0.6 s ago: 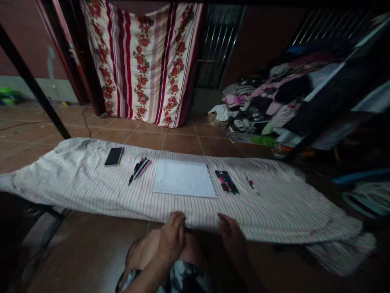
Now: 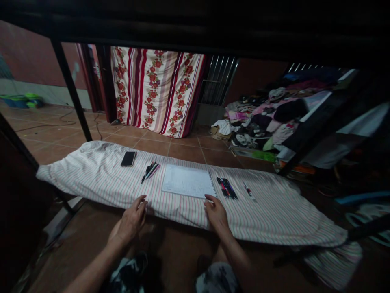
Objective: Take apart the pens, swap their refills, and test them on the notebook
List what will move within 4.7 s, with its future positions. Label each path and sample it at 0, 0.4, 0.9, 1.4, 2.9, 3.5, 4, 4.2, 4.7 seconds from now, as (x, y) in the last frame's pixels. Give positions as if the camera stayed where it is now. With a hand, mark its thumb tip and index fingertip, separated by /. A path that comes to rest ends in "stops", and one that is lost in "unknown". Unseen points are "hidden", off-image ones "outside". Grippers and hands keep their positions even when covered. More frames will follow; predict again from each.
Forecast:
left hand: (141, 210)/(147, 204) (116, 215)/(124, 207) (145, 192)/(146, 186) (156, 179)/(154, 176) (156, 178)/(155, 179) (157, 176)/(156, 178) (156, 176)/(153, 176) (152, 174)/(150, 174) (147, 175)/(146, 175)

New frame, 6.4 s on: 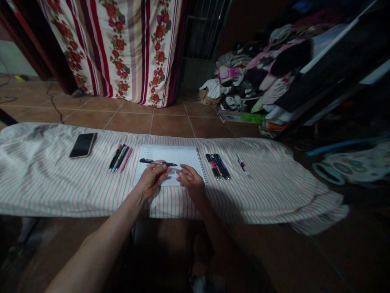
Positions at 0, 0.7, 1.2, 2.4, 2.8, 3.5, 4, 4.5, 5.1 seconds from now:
black pen (barrel): (158, 162) (176, 167) (178, 168) (185, 172) (177, 175) (169, 174) (168, 175) (168, 176) (165, 174)
black pen grip sleeve: (170, 164) (182, 169) (180, 168) (184, 170) (178, 173) (178, 170) (178, 171) stops
left hand: (166, 167)/(163, 163) (178, 171)/(178, 167) (175, 171)/(174, 166) (179, 178)/(180, 174) (174, 177)/(175, 172) (175, 174)/(175, 170) (173, 177)/(176, 172) (173, 175)/(175, 173) (171, 175)/(172, 173)
right hand: (179, 173)/(180, 166) (187, 171)/(185, 168) (187, 170)/(185, 167) (191, 169)/(187, 168) (182, 172)/(179, 168) (183, 168)/(181, 169) (182, 169)/(181, 171) (181, 169)/(179, 169) (179, 167)/(178, 173)

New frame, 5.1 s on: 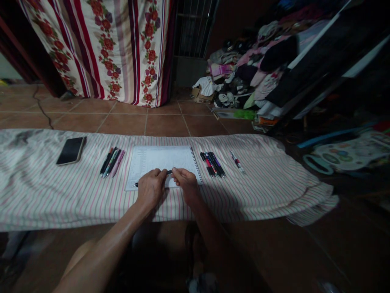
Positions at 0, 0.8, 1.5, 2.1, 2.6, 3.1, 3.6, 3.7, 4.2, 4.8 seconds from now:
silver pen tip cone: hidden hidden hidden hidden (172, 170) (172, 170) (175, 169) (176, 168) (181, 166) (180, 168)
right hand: (172, 168)/(172, 174) (173, 168)/(171, 173) (175, 169)/(174, 175) (175, 171)/(174, 174) (176, 170)/(173, 167) (175, 170)/(172, 167) (177, 168)/(174, 165) (177, 167)/(176, 164) (181, 166)/(182, 164) (182, 169)/(178, 166)

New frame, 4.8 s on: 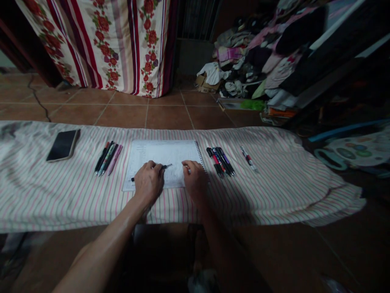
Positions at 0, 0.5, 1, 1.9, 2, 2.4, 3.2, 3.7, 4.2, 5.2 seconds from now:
black pen (barrel): (149, 173) (149, 173) (149, 174) (145, 174) (144, 175) (142, 175) (141, 175) (149, 176) (156, 178) (152, 180)
black pen grip sleeve: (164, 167) (164, 168) (165, 169) (161, 169) (159, 169) (157, 170) (157, 170) (165, 170) (173, 174) (168, 173)
left hand: (163, 171)/(161, 171) (162, 171)/(161, 172) (163, 172)/(163, 172) (159, 172)/(158, 173) (158, 173)/(157, 174) (156, 173)/(154, 175) (156, 174)/(154, 176) (163, 175)/(162, 174) (172, 178)/(170, 177) (165, 176)/(165, 176)
right hand: (186, 167)/(181, 164) (183, 167)/(181, 161) (176, 169)/(171, 163) (175, 168)/(171, 166) (175, 168)/(171, 166) (173, 167)/(169, 165) (179, 164)/(177, 159) (179, 169)/(175, 164) (179, 173)/(174, 170) (179, 171)/(176, 161)

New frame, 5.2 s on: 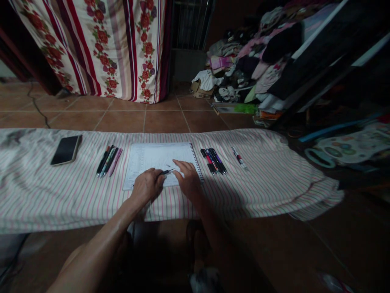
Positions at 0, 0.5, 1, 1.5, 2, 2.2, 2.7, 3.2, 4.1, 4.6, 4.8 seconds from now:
black pen grip sleeve: (165, 173) (165, 169) (166, 174) (168, 172) (168, 171) (170, 169) (173, 167) (177, 164) (188, 161) (185, 161) (183, 160)
right hand: (175, 171)/(172, 161) (173, 170)/(170, 173) (169, 169)/(170, 174) (171, 169)/(170, 168) (171, 168)/(174, 166) (173, 167)/(175, 164) (175, 165)/(176, 162) (181, 162)/(181, 159) (190, 163)/(186, 160) (187, 165)/(182, 159) (186, 166)/(181, 160)

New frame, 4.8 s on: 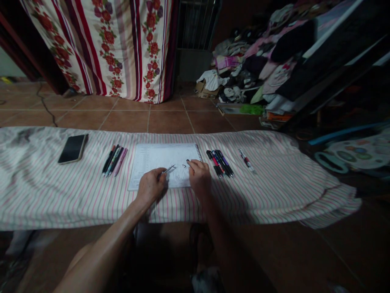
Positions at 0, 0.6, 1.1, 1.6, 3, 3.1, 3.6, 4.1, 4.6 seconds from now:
black pen (barrel): (155, 179) (155, 179) (156, 180) (157, 180) (151, 183) (149, 183) (147, 182) (143, 180) (143, 180)
thin pen refill: (172, 168) (171, 168) (173, 169) (173, 171) (182, 168) (184, 165) (168, 162) (160, 164) (161, 166)
left hand: (164, 175)/(165, 170) (164, 175)/(165, 170) (164, 175)/(165, 170) (166, 176)/(167, 171) (160, 180)/(162, 176) (158, 180)/(159, 175) (155, 180)/(157, 175) (152, 178)/(154, 173) (151, 177)/(152, 173)
right hand: (191, 168)/(186, 162) (191, 168)/(187, 162) (186, 168)/(183, 163) (176, 169)/(174, 171) (193, 159)/(193, 160) (195, 158)/(195, 159) (179, 160)/(179, 161) (169, 167)/(167, 166) (170, 170)/(166, 168)

